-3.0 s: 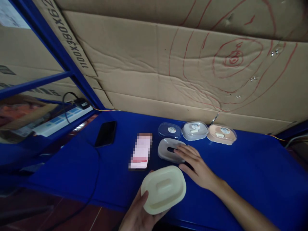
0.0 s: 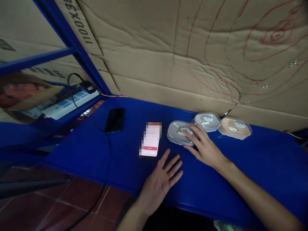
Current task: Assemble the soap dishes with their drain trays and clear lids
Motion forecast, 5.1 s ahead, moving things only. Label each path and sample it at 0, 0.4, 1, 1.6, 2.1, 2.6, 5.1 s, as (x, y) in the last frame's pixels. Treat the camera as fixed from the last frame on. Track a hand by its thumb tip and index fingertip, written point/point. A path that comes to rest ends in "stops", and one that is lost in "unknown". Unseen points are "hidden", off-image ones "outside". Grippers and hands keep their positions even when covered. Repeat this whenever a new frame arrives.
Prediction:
gray drain tray: (182, 134) (178, 120) stops
clear lid with sticker: (182, 132) (179, 117) stops
cream soap dish base: hidden hidden hidden (186, 170) (192, 172) (191, 182) (205, 173)
gray drain tray: (206, 123) (206, 123) (195, 159) (187, 172) (192, 172) (206, 148) (206, 174)
clear lid with sticker: (207, 120) (207, 120) (196, 156) (206, 128) stops
left hand: (159, 157)/(169, 149) (167, 165)/(178, 154) (178, 173)/(177, 156) (171, 166)/(183, 160) (169, 161)/(188, 159) (170, 170)/(186, 168) (173, 182)/(173, 171)
right hand: (186, 147)/(183, 132) (187, 128)/(186, 113) (199, 171)/(194, 145) (202, 137)/(205, 121) (196, 200)/(187, 167) (207, 160)/(203, 144) (211, 189)/(205, 178)

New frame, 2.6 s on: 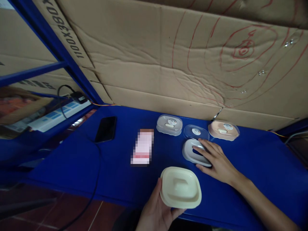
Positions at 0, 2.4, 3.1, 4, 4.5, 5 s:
cream soap dish base: (181, 187) (196, 178) (184, 171) (183, 165) hidden hidden
gray drain tray: (196, 151) (195, 178) (185, 172) (183, 166) (195, 131) (195, 131)
clear lid with sticker: (196, 132) (196, 132) (196, 132) (185, 160) (195, 129) (195, 128)
peach drain tray: (224, 131) (224, 131) (224, 131) (224, 131) (224, 131) (225, 160)
clear lid with sticker: (225, 128) (225, 128) (225, 128) (225, 128) (225, 128) (227, 156)
left hand: (160, 177)/(177, 174) (163, 189)/(165, 177) (168, 168)/(177, 163) (167, 162)/(179, 156) (174, 170)/(185, 164) (182, 178)/(188, 167)
right hand: (199, 164)/(194, 148) (202, 194)/(196, 182) (197, 142)/(196, 130) (195, 179)/(190, 164) (203, 141)/(202, 126) (230, 171)/(230, 153)

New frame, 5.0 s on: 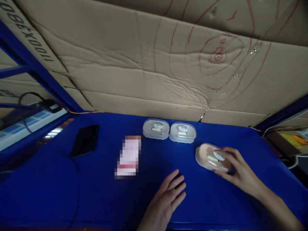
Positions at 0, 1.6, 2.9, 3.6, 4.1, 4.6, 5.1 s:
cream soap dish base: hidden hidden hidden (175, 174) (176, 179) (178, 183) (180, 190)
gray drain tray: (182, 133) (182, 133) (182, 133) (176, 174) (173, 175) (182, 155) (182, 155)
clear lid with sticker: (182, 130) (182, 130) (182, 130) (186, 136) (184, 135) stops
cream soap dish base: hidden (199, 199) (220, 193) stops
peach drain tray: (213, 159) (204, 189) (217, 161) stops
clear lid with sticker: (215, 156) (211, 137) stops
left hand: (171, 185)/(178, 172) (178, 179)/(196, 177) (191, 196)/(186, 174) (157, 177)/(163, 166) (155, 178)/(164, 166) (160, 185)/(157, 171) (178, 197)/(168, 171)
right hand: (218, 170)/(216, 152) (210, 211)/(199, 188) (191, 149)/(186, 129) (185, 152)/(183, 130) (181, 198)/(171, 169) (188, 168)/(181, 157) (179, 155)/(173, 142)

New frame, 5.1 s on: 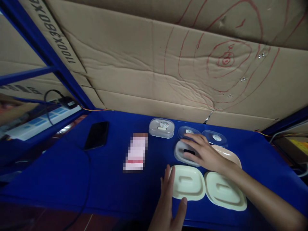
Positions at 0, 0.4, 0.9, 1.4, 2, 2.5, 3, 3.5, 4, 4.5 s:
cream soap dish base: hidden hidden hidden (156, 169) (148, 183) (151, 183) (153, 164) (146, 167) (151, 168) (153, 168)
gray drain tray: (161, 129) (159, 129) (160, 153) (157, 170) (158, 167) (161, 141) stops
clear lid with sticker: (162, 126) (159, 126) (160, 150) (166, 126) stops
cream soap dish base: (187, 182) (179, 186) (179, 186) (179, 186) (179, 186) (179, 186) (179, 186) (179, 186) (186, 181) (193, 181)
left hand: (183, 193)/(173, 168) (163, 190)/(157, 169) (153, 179)/(144, 156) (146, 174)/(143, 161) (150, 178)/(142, 162) (145, 183)/(144, 171) (144, 174)/(145, 164) (131, 193)/(125, 174) (156, 186)/(161, 166) (168, 176)/(170, 154)
right hand: (184, 154)/(178, 141) (161, 139)/(155, 118) (165, 175)/(155, 136) (164, 130)/(163, 122) (164, 178)/(152, 164) (160, 155)/(155, 140) (154, 179)/(147, 170) (146, 190)/(140, 173) (192, 205)/(186, 182) (190, 179)/(188, 159)

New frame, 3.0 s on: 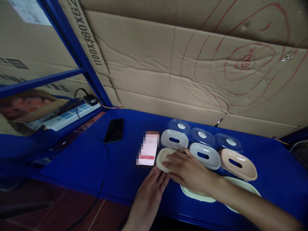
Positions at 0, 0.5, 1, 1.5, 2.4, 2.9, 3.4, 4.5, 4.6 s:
cream soap dish base: (167, 160) (161, 163) (165, 164) (167, 165) (166, 164) (168, 163) (170, 162) (158, 189) (160, 181)
cream soap dish base: (198, 192) (198, 192) (202, 179) (208, 180) (208, 172) stops
cream soap dish base: (241, 191) (241, 191) (241, 191) (241, 191) (241, 191) (246, 195) (239, 175) stops
peach drain tray: (238, 164) (238, 164) (238, 164) (238, 164) (233, 157) (235, 149) stops
left hand: (159, 169)/(159, 160) (147, 185)/(140, 168) (169, 182)/(175, 164) (180, 174)/(183, 153) (183, 143)/(182, 128) (184, 183)/(190, 155) (191, 182)/(196, 154) unknown
right hand: (168, 175)/(162, 166) (161, 184)/(155, 168) (204, 205)/(199, 182) (202, 180)/(201, 159) (223, 147)/(224, 137) (230, 168)/(227, 151) (223, 179)/(220, 159) (168, 213)/(166, 195) (170, 175)/(167, 161)

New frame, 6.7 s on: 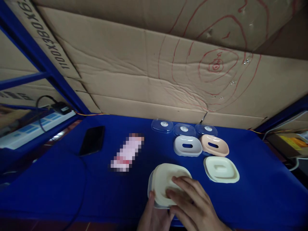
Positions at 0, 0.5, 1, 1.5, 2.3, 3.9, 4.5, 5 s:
cream soap dish base: (151, 177) (153, 174) (155, 171) (147, 171) (159, 169) hidden hidden hidden
gray drain tray: (152, 187) (150, 186) (154, 171) (146, 172) (160, 170) hidden (162, 134) (162, 134)
clear lid with sticker: (162, 126) (162, 126) (162, 126) (162, 126) (160, 166) hidden (163, 132) (163, 132)
cream soap dish base: (171, 184) (169, 184) (187, 172) (191, 172) (191, 172) (191, 172) (191, 172) (194, 171)
left hand: (150, 187)/(159, 172) (154, 185)/(164, 173) (136, 174)/(135, 163) (123, 177)/(131, 162) (139, 169)/(143, 159) (145, 177)/(145, 163) (170, 190)/(168, 177) (183, 187)/(186, 158)
right hand: (175, 210)/(169, 193) (174, 210)/(165, 194) (193, 189)/(184, 179) (167, 135)/(166, 129) (166, 187)/(158, 166) unknown

